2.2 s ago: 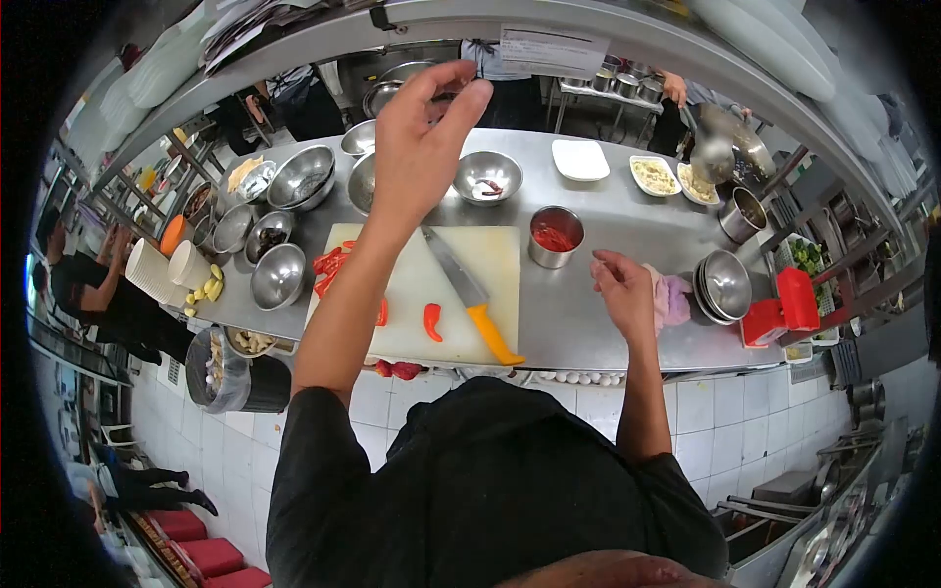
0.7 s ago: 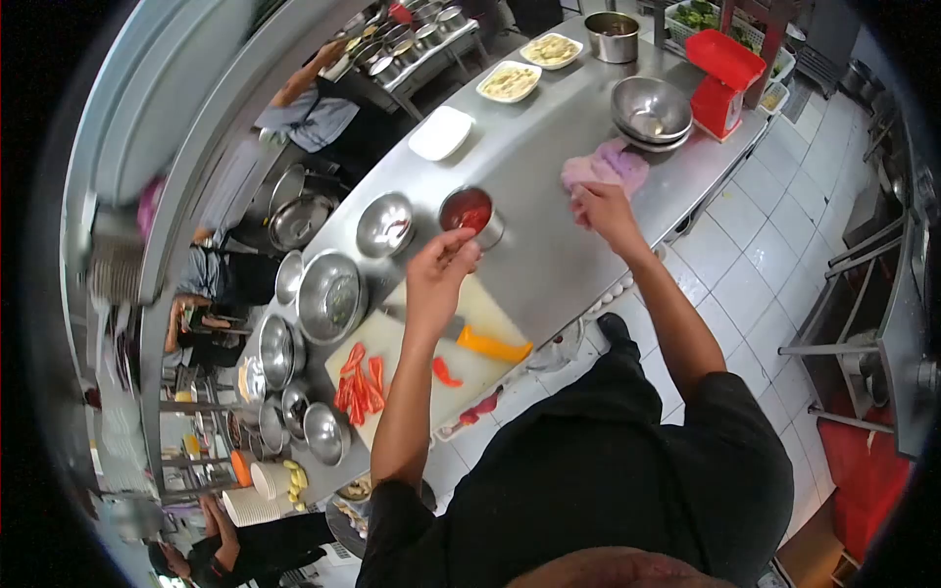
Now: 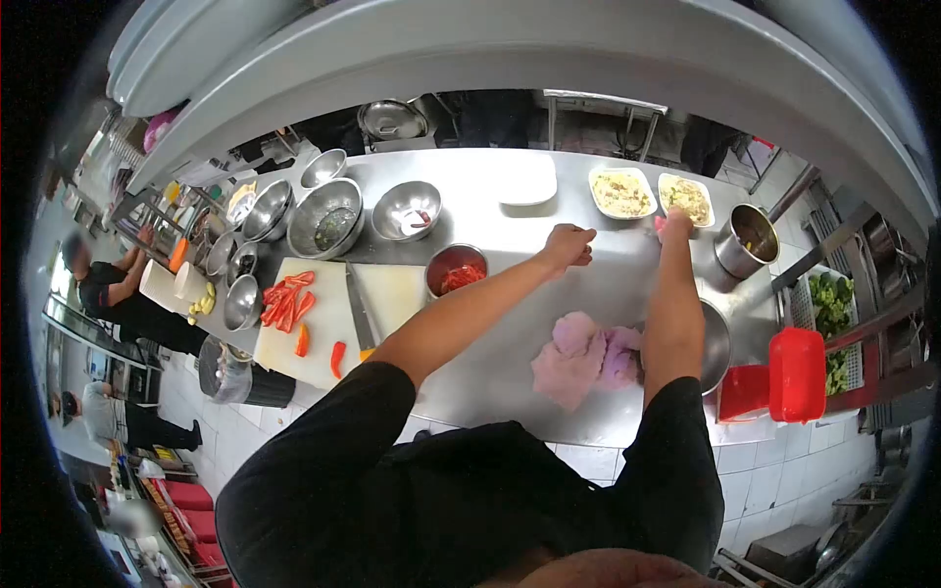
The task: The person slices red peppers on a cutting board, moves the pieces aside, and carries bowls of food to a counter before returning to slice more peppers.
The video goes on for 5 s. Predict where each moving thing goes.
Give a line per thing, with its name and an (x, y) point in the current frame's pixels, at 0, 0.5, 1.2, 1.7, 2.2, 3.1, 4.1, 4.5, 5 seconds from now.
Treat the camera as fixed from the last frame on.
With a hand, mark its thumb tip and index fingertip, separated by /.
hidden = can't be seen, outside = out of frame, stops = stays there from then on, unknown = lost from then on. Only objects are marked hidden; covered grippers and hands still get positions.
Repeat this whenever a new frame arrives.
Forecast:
white dish of fried rice: (622, 193) (622, 192) (583, 220) (241, 463) (206, 561) hidden outside stops
white dish of fried rice: (685, 200) (684, 205) (665, 217) (455, 259) (209, 404) (165, 541) (170, 560) stops
left hand: (594, 233)/(590, 241) (610, 208)/(606, 211) (573, 234)/(572, 241) (247, 460)/(257, 459) (220, 570)/(225, 566) unknown
right hand: (673, 207)/(674, 213) (680, 214)/(683, 216) (669, 242)/(680, 228) (485, 283)/(479, 274) (238, 394)/(240, 386) (168, 530)/(172, 532) (172, 553)/(176, 555) outside outside

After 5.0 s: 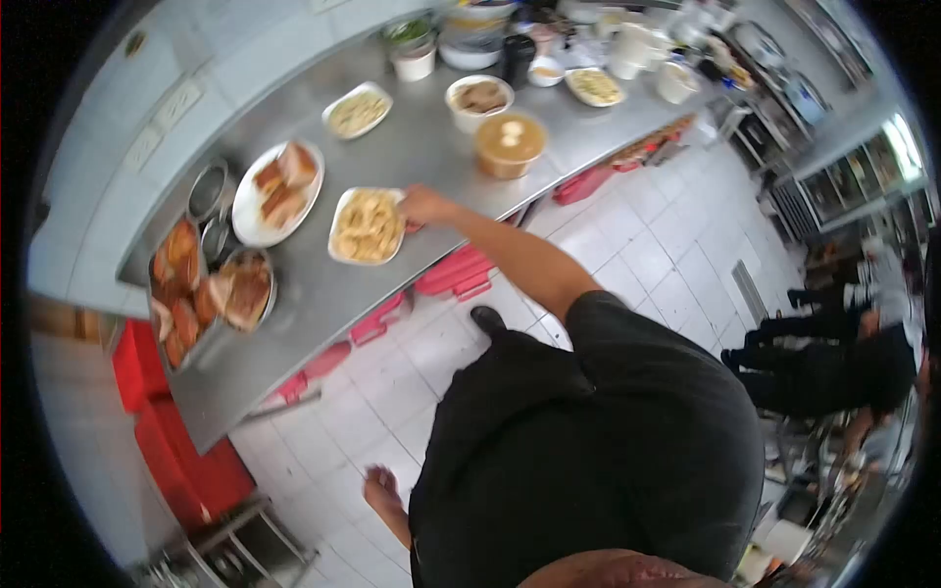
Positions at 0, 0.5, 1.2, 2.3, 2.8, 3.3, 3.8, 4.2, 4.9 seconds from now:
white dish of golden fried pieces: (368, 226) (498, 261) (650, 108) hidden hidden hidden hidden hidden hidden
left hand: (364, 466)/(371, 464) (390, 427)/(396, 439) (453, 404)/(457, 406) (560, 535)/(543, 548) outside outside outside outside outside
right hand: (398, 213)/(397, 216) (539, 243)/(529, 247) (664, 126)/(658, 128) (560, 322)/(563, 325) (483, 416)/(479, 413) (431, 587)/(434, 586) outside outside outside

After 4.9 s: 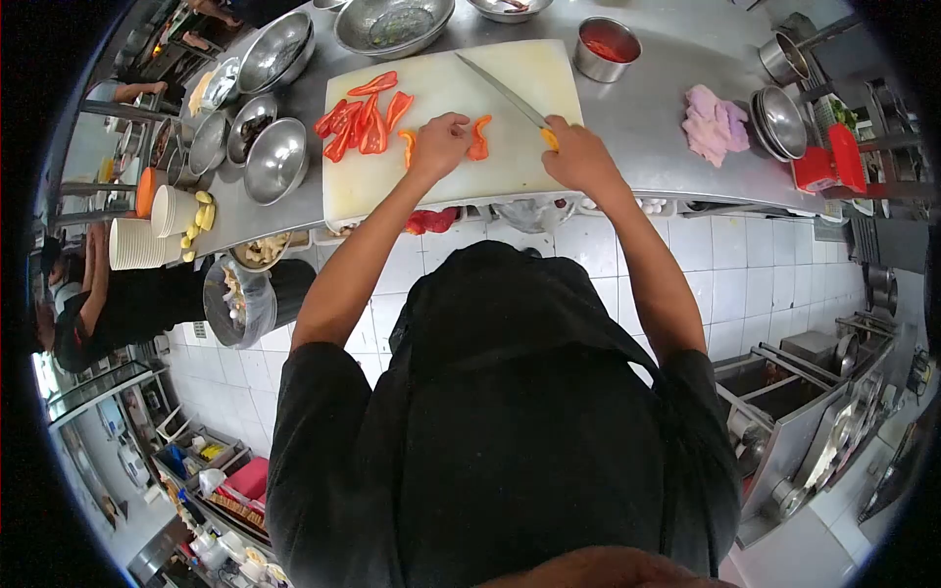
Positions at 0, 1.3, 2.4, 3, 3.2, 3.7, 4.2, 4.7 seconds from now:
yellow-handled chef's knife: (526, 112) (567, 161) (567, 164) (566, 165) (568, 165) (549, 153) (544, 154) (542, 147)
red pepper piece: (479, 138) (495, 139) (500, 140) (508, 138) (510, 139) (526, 131) stops
left hand: (467, 135)/(464, 122) (476, 145)/(486, 134) (497, 142)/(499, 138) (496, 146)/(508, 131) (498, 147)/(511, 129) (515, 136)/(518, 124) stops
right hand: (552, 153)/(553, 123) (567, 213)/(578, 185) (570, 212)/(579, 189) (567, 203)/(579, 181) (563, 201)/(578, 179) (540, 180)/(555, 161) (530, 191)/(546, 186) (527, 183)/(545, 178)

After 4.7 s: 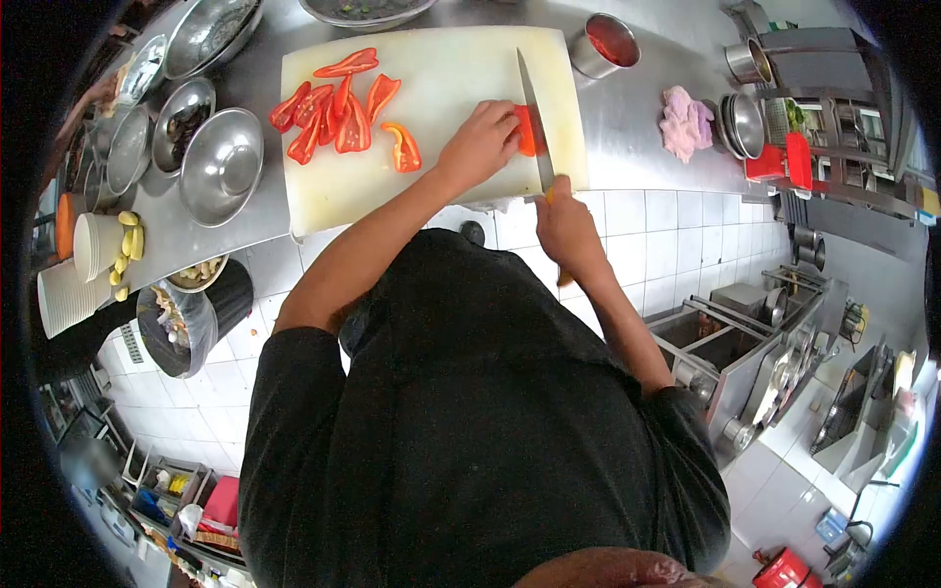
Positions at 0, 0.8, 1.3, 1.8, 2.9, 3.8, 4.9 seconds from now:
yellow-handled chef's knife: (540, 147) (535, 114) (529, 111) (529, 130) (523, 101) (518, 121) (512, 125)
left hand: (517, 137)/(518, 121) (512, 135)/(514, 122) (509, 134)/(512, 123) (509, 128)/(512, 119) (503, 130)/(511, 124) (500, 127)/(510, 120) (500, 121)/(505, 117)
right hand: (540, 193)/(555, 187) (536, 155)/(551, 154) (523, 149)/(541, 146) (526, 170)/(543, 170) (517, 138)/(536, 137) (511, 164)/(530, 162) (504, 171)/(524, 167)

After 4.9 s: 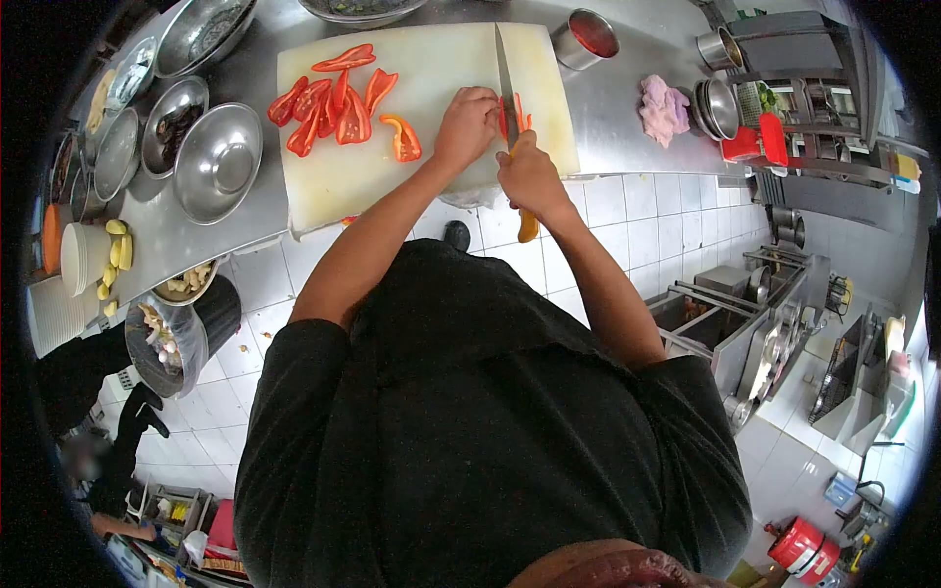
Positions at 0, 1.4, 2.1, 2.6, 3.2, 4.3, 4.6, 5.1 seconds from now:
yellow-handled chef's knife: (509, 112) (506, 103) (502, 130) (569, 135) (557, 86) stops
red pepper piece: (506, 118) (517, 111) (526, 126) (530, 128) (538, 127) (560, 135) (564, 132) (599, 146)
orange-red pepper piece: (403, 138) (403, 138) (424, 149) (448, 136) stops
left hand: (494, 111)/(498, 107) (493, 120)/(497, 115) (438, 155)/(427, 132) (515, 131)/(502, 113) (507, 114)/(504, 108) (500, 109)/(495, 99) (511, 115)/(506, 106) (498, 97)/(492, 89)
right hand: (502, 156)/(520, 152) (500, 147)/(517, 137) (500, 165)/(514, 161) (560, 170)/(561, 172) (538, 121)/(546, 106) (533, 108)/(528, 111) (524, 108)/(517, 109) (573, 97)/(566, 101)

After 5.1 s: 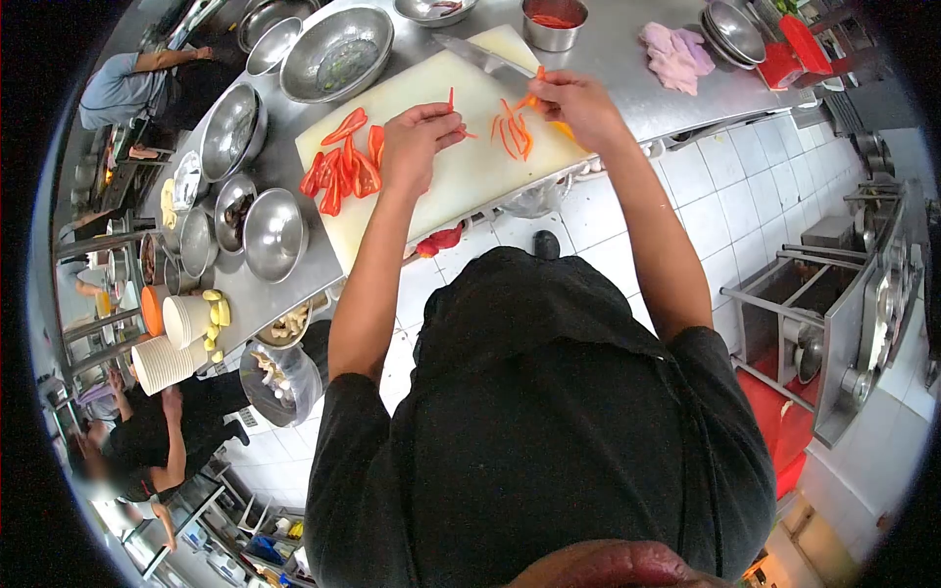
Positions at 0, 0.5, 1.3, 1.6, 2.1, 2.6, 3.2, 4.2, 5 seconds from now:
yellow-handled chef's knife: (509, 73) (509, 73) (509, 73) (511, 81) (512, 132) (536, 148) (532, 142) (519, 156) (498, 148)
red pepper piece: (512, 126) (510, 131) (483, 111) (500, 115) stops
orange-red pepper piece: (401, 173) (401, 173) (401, 173) (394, 181) (400, 165) (477, 124) (495, 130) (462, 146) (468, 136)
left hand: (456, 116)/(453, 110) (483, 134)/(478, 120) (400, 203)/(385, 194) (407, 186)/(399, 170) (403, 181)/(408, 168) (480, 116)/(480, 114) (509, 130)/(496, 123) (474, 163)/(476, 147) (482, 157)/(487, 141)
right hand: (528, 83)/(527, 89) (524, 116)/(535, 115) (499, 115)/(502, 105) (549, 116)/(545, 89) (549, 170)/(550, 157) (562, 185)/(564, 177) (558, 182)/(564, 165) (551, 194)/(551, 153) (531, 197)/(530, 147)

